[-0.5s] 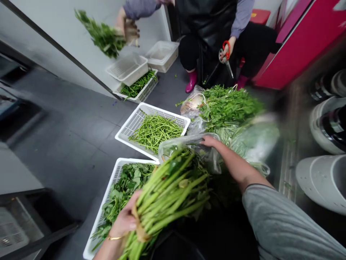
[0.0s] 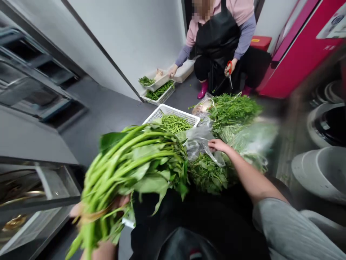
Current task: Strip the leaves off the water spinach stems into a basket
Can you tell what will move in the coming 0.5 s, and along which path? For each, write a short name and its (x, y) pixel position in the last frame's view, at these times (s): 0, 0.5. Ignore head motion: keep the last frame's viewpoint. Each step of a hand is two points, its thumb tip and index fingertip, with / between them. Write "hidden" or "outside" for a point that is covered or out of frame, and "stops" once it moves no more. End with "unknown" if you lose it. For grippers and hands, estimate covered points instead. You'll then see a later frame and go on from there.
right hand: (207, 144)/(207, 147) (220, 143)/(222, 129)

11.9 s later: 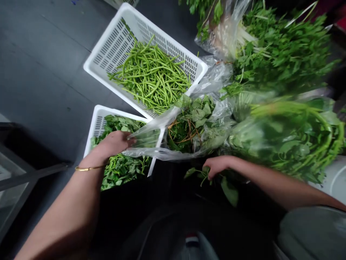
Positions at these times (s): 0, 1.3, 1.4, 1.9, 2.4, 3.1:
tied bunch of water spinach: (289, 137) (289, 137) (289, 137) (289, 137) (289, 137) (281, 159)
clear plastic bag: (178, 134) (164, 139) (165, 138) (190, 138) (198, 145) (210, 166)
handful of loose leaf scraps: (208, 177) (183, 145) hidden hidden hidden hidden
left hand: (137, 140)/(133, 140) (139, 126)/(137, 137) (139, 127)/(137, 137) (130, 126)/(134, 132) (146, 120)/(147, 126) (336, 189)/(308, 168)
right hand: (211, 179)/(207, 177) (185, 143)/(184, 141) (196, 125)/(193, 120) (277, 153)/(272, 152) (209, 174)/(205, 164) (305, 190)/(336, 187)

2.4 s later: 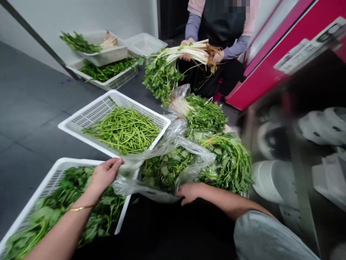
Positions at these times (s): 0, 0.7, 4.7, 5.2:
tied bunch of water spinach: (227, 160) (223, 169) hidden (155, 218)
clear plastic bag: (165, 168) (181, 159) stops
left hand: (122, 160)/(122, 166) (225, 168)/(222, 165) unknown
right hand: (182, 200)/(178, 192) (230, 180)/(240, 173) (259, 191)/(254, 190) unknown

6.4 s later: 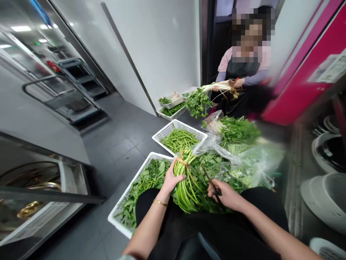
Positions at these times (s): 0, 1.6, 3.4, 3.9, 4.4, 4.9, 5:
tied bunch of water spinach: (192, 184) (199, 187) hidden (192, 182) (190, 183) (195, 189) (194, 191)
black-handled scissors: (212, 185) (210, 178) (211, 173) (241, 163) (253, 168) (255, 170) (255, 170)
left hand: (186, 175)/(178, 158) (193, 183)/(192, 167) unknown
right hand: (209, 195)/(211, 191) (208, 190)/(206, 190) (204, 176)/(203, 179) (234, 168)/(234, 169) (250, 175)/(252, 170) (194, 177)/(197, 172) (192, 177)/(195, 173)

